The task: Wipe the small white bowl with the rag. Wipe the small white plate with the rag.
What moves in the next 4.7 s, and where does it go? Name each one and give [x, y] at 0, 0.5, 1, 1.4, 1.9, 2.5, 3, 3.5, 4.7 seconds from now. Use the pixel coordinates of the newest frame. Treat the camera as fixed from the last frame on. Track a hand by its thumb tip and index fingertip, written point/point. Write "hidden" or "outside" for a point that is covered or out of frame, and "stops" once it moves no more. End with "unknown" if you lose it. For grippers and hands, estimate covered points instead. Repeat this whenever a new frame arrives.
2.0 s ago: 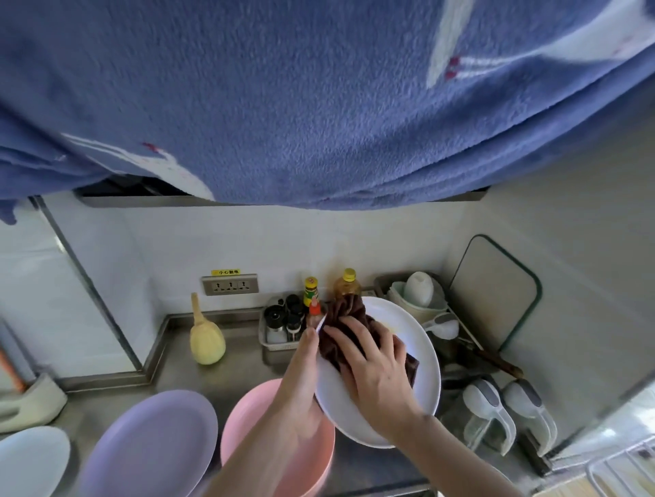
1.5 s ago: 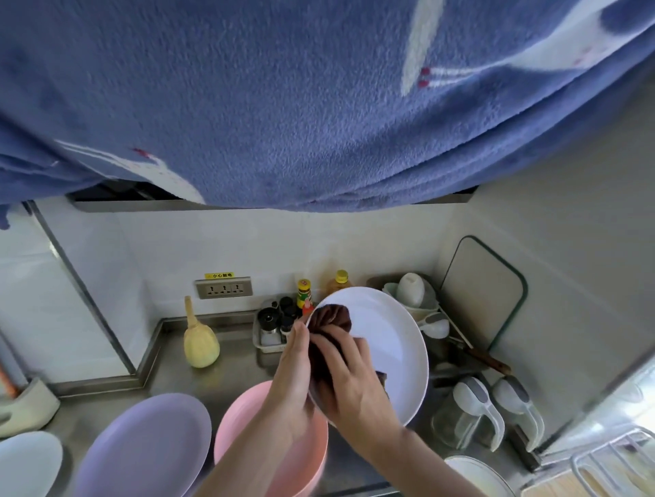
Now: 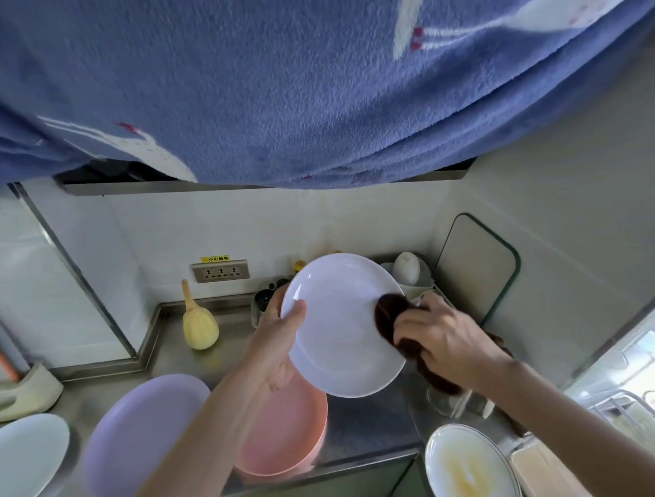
small white bowl: [346, 325] [340, 322] [366, 337] [372, 408] [379, 411] [382, 423] stops
small white plate with lined rim: [471, 471] [471, 471] [471, 471] [471, 471] [471, 471] [471, 471] [467, 475] [465, 465] [443, 396]
dark brown rag: [407, 333] [384, 364] [376, 331] [472, 444] outside [534, 496] outside [570, 489] [474, 344]
left hand: [306, 298]/[311, 280] [299, 300]/[303, 280] [338, 313]/[336, 298] [345, 392]/[336, 383] [361, 403]/[343, 395] [378, 440]/[353, 422] [439, 487]/[434, 490] [419, 440]/[420, 445] [382, 337]/[391, 332]
right hand: [428, 339]/[398, 340] [392, 391]/[366, 364] [383, 354]/[364, 328] [475, 425]/[453, 398] outside/[518, 467] [540, 494]/[517, 454] [545, 494]/[541, 468] [546, 463]/[553, 435] [441, 354]/[447, 323]

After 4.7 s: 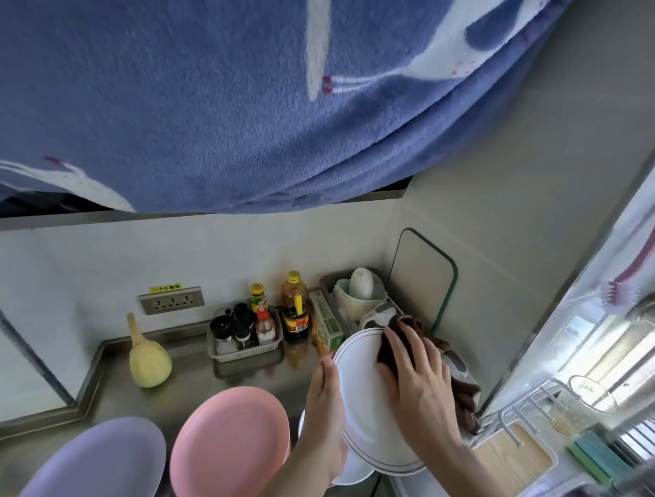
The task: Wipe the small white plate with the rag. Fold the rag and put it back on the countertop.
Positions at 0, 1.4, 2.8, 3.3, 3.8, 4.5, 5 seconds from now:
small white plate with lined rim: [387, 402] [386, 377] [428, 474] [434, 472] [435, 491] hidden hidden
dark brown rag: [414, 348] [395, 403] outside outside [363, 462] hidden hidden
left hand: [330, 351]/[339, 346] [330, 342]/[332, 339] [401, 463]/[384, 447] [410, 490]/[390, 463] [332, 470]/[333, 473] unknown
right hand: [386, 362]/[390, 332] [392, 425]/[378, 402] outside outside/[504, 492] [361, 443]/[356, 423] outside unknown

